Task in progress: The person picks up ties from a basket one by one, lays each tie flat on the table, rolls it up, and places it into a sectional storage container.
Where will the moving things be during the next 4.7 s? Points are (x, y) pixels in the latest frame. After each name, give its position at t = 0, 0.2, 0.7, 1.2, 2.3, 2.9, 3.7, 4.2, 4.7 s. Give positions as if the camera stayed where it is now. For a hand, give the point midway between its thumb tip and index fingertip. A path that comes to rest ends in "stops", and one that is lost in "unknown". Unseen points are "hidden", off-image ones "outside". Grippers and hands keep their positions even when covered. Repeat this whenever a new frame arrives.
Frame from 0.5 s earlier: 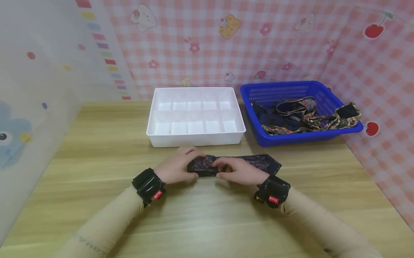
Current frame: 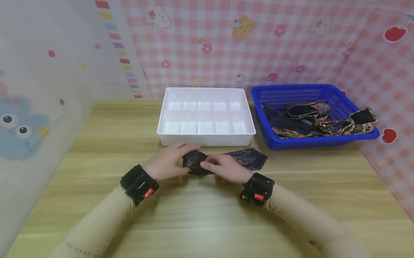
dark paisley tie: (202, 162) (208, 160) (228, 166) (224, 159) (233, 161) (234, 159) (228, 169) (226, 170) (220, 169)
left hand: (196, 157) (204, 151) (228, 156) (224, 155) (237, 151) (231, 151) (228, 165) (225, 164) (217, 166)
right hand: (203, 164) (211, 158) (231, 163) (231, 159) (242, 152) (239, 160) (233, 169) (242, 135) (266, 128)

